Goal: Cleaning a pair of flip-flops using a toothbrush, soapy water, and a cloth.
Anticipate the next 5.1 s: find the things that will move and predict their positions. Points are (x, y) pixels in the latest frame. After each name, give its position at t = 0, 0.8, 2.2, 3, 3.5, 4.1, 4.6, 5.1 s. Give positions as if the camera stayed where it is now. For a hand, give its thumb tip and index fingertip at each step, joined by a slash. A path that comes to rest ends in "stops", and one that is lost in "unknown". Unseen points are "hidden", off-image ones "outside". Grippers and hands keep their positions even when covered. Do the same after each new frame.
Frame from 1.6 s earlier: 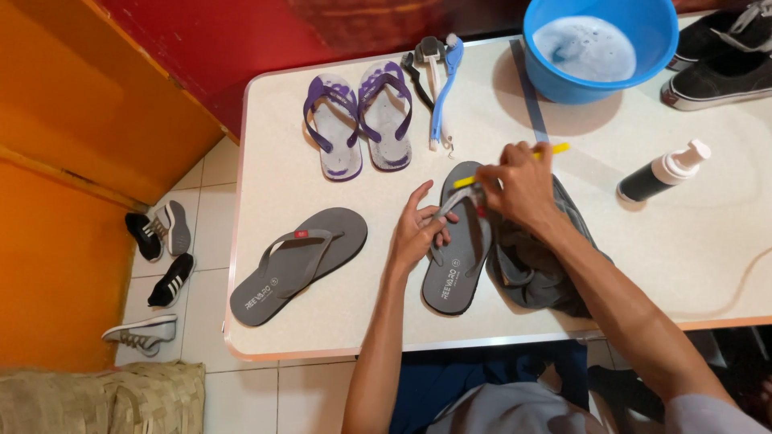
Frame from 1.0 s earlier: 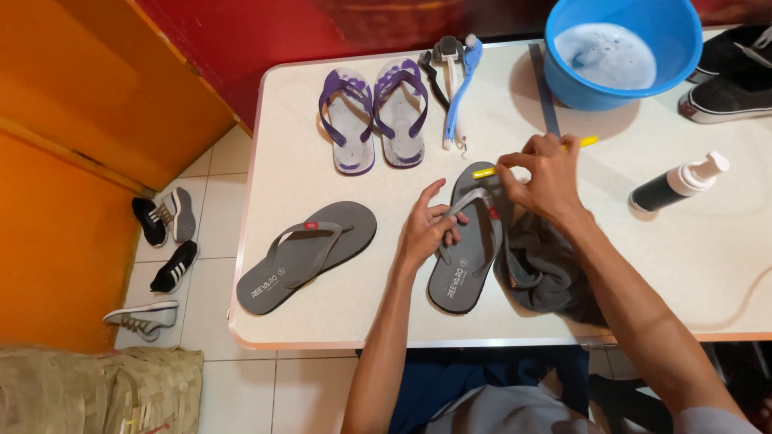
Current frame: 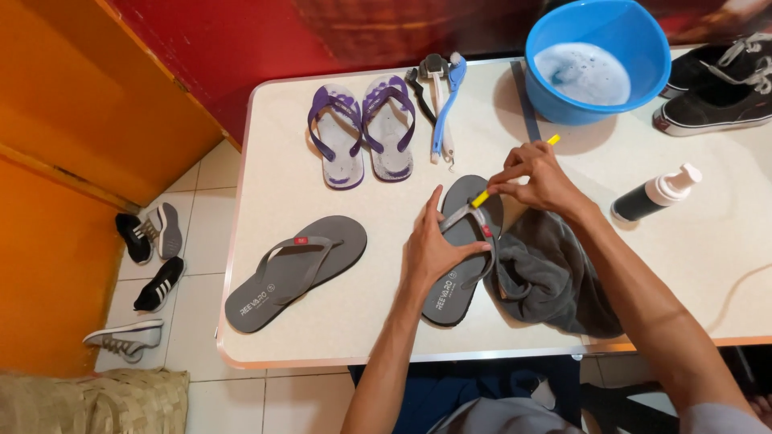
yellow toothbrush: (515, 171) (536, 185) (511, 197) (496, 200) (495, 203) (509, 188) (516, 197) (506, 178)
left hand: (492, 252)/(438, 186) (498, 251)/(436, 183) (493, 246)/(431, 187) (492, 247)/(429, 190) (492, 246)/(430, 187) (493, 244)/(429, 187) (492, 251)/(452, 212) (493, 254)/(451, 221)
right hand: (489, 200)/(487, 194) (492, 200)/(494, 194) (479, 206)/(479, 202) (472, 206)/(473, 204) (470, 208)/(471, 207) (481, 197)/(482, 197) (492, 211)/(493, 208) (484, 200)/(487, 197)

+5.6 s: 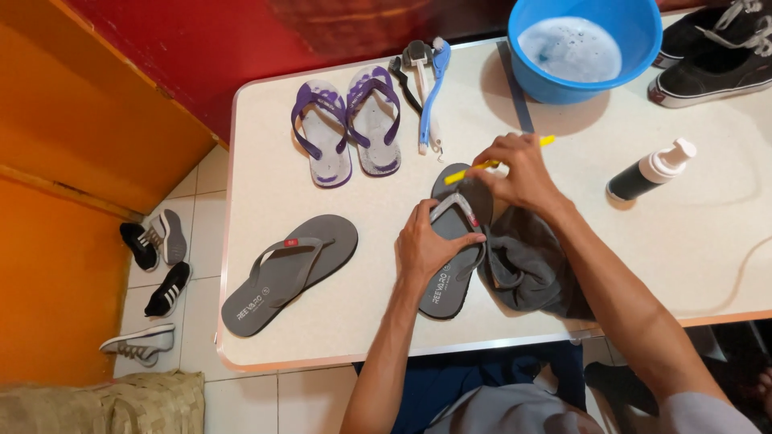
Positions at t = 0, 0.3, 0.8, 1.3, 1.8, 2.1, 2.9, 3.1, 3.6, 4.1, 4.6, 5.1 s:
yellow toothbrush: (499, 160) (481, 180) (485, 181) (506, 158) (497, 167) (510, 153) (505, 158) (499, 157) (515, 162) (565, 190) (588, 194) (469, 181)
dark gray cloth: (538, 263) (538, 263) (538, 263) (538, 263) (538, 263) (538, 263) (538, 263) (538, 263) (538, 263) (606, 264) (629, 267) (550, 218)
left hand: (484, 243)/(438, 206) (482, 241)/(430, 209) (484, 242)/(430, 211) (484, 241)/(430, 213) (484, 242)/(430, 213) (482, 241)/(429, 213) (481, 241)/(429, 212) (482, 243)/(429, 213) (483, 243)/(431, 216) (486, 239)/(432, 209) (473, 245)/(438, 207) (462, 243)/(433, 204)
right hand: (463, 178)/(472, 174) (455, 190)/(463, 189) (462, 192)/(469, 190) (473, 176)/(485, 171) (471, 180)/(483, 175) (466, 173)/(480, 169) (465, 177)/(475, 173) (469, 176)/(481, 172) (487, 173)/(500, 170) (529, 191)/(542, 192) (566, 200)/(571, 199) (453, 191)/(450, 175)

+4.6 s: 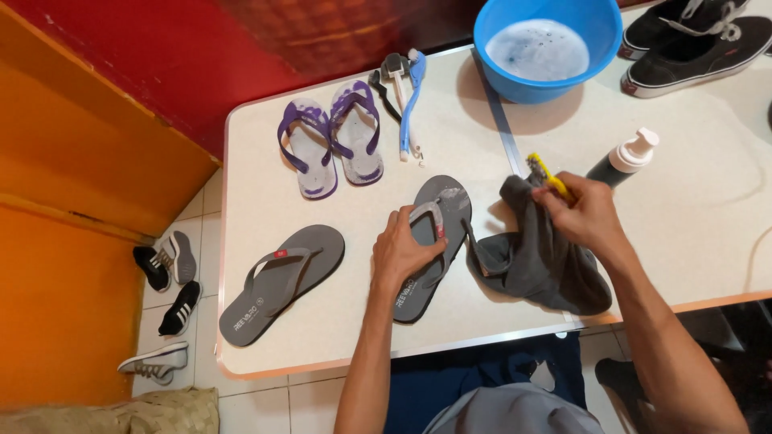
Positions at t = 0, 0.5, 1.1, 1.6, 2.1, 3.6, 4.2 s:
yellow toothbrush: (561, 189) (444, 184) (487, 231) (561, 197) (539, 195) (491, 169) (445, 209)
dark gray cloth: (539, 253) (495, 219) (529, 240) (527, 247) (531, 249) (498, 239) (512, 246)
left hand: (451, 246)/(417, 212) (440, 245)/(411, 210) (438, 244)/(409, 213) (435, 243)/(406, 215) (442, 241)/(402, 213) (395, 241)/(399, 227) (399, 234)/(402, 227)
right hand: (540, 197)/(545, 195) (432, 196)/(427, 181) (487, 234)/(474, 228) (544, 204)/(522, 193) (520, 196)/(528, 186) (470, 174)/(468, 164) (423, 225)/(433, 201)

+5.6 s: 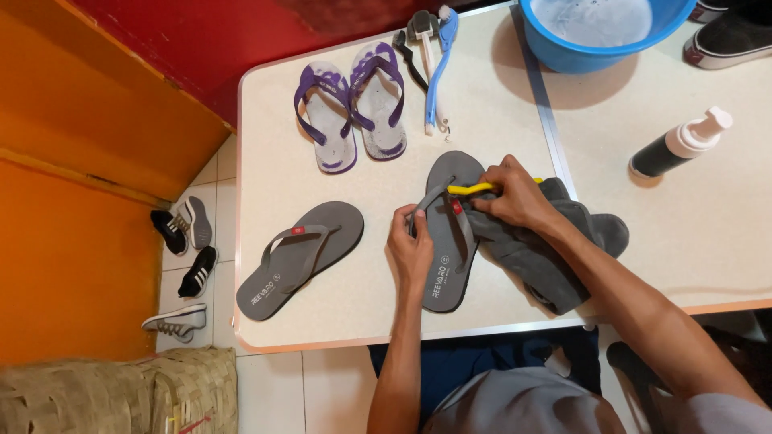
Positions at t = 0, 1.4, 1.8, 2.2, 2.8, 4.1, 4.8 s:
gray flip-flop: (450, 231) (451, 234) (450, 234) (442, 233) (443, 231) (414, 248) (405, 245)
yellow toothbrush: (495, 186) (585, 177) stops
dark gray cloth: (549, 244) (537, 231) (544, 233) (543, 244) stops
black foam pump bottle with white top: (675, 146) (675, 146) (675, 146) (675, 146) (676, 151) (473, 280) (444, 286)
left hand: (419, 216)/(420, 212) (431, 214)/(428, 209) (423, 219)/(426, 212) (402, 221)/(408, 210) (410, 197)/(439, 170) (410, 284)/(415, 269) (402, 276)/(403, 295)
right hand: (475, 204)/(478, 193) (572, 177)/(570, 161) (481, 184)/(480, 161) (555, 201)/(567, 174) (645, 162)/(750, 127) (470, 305)/(455, 238) (423, 300)/(414, 260)

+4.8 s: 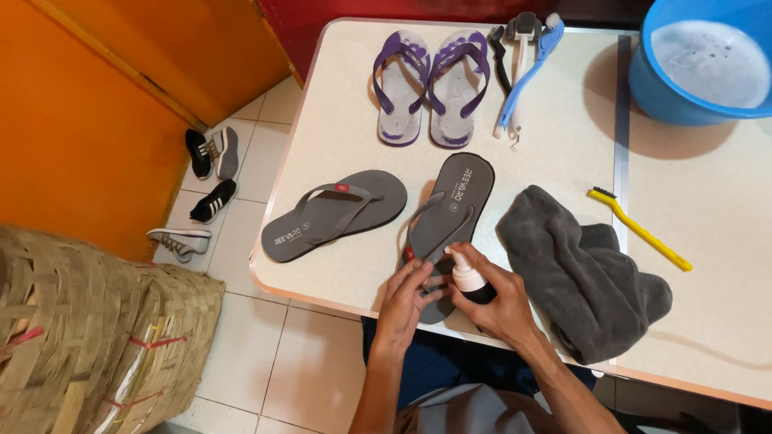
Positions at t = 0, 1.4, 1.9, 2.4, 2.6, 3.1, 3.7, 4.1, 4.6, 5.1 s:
gray flip-flop: (446, 229) (451, 231) (449, 233) (446, 231) (450, 230) (451, 231) (453, 231) (456, 233) (464, 237) (463, 238)
yellow toothbrush: (639, 229) (639, 229) (649, 211) (639, 215) (583, 227) (514, 240) (499, 241) (513, 235) (527, 236) (523, 261)
black foam pump bottle with white top: (470, 280) (770, 266) stops
left hand: (433, 257)/(429, 276) (456, 269)/(446, 245) (444, 249)/(446, 261) (430, 244)/(438, 261) (433, 245)/(442, 261) (434, 244)/(437, 264) (428, 244)/(432, 265) (426, 240)/(441, 228) (445, 246)/(450, 267) (448, 247)/(451, 267)
right hand: (446, 287)/(452, 246) (750, 230)/outside (642, 208)/(638, 200) (629, 209)/(632, 207) (582, 229)/(571, 214) (493, 232)/(493, 234) (478, 239)/(476, 241) (495, 221)/(493, 221) (504, 230)/(492, 217) (506, 239)/(498, 224)

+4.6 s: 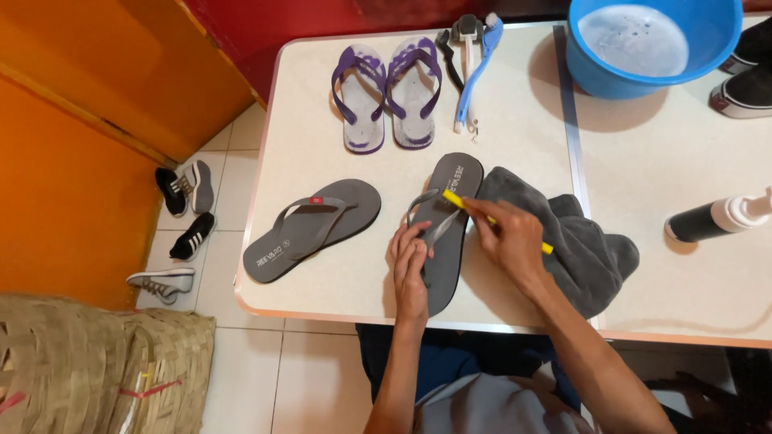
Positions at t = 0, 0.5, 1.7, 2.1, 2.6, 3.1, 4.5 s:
yellow toothbrush: (498, 222) (498, 246) (478, 256) (505, 231) (500, 232) (502, 236) (512, 228)
right hand: (476, 219)/(462, 208) (479, 228)/(469, 214) (452, 250)/(441, 237) (484, 231)/(472, 216) (478, 235)/(465, 220) (477, 238)/(465, 225) (490, 236)/(474, 220)

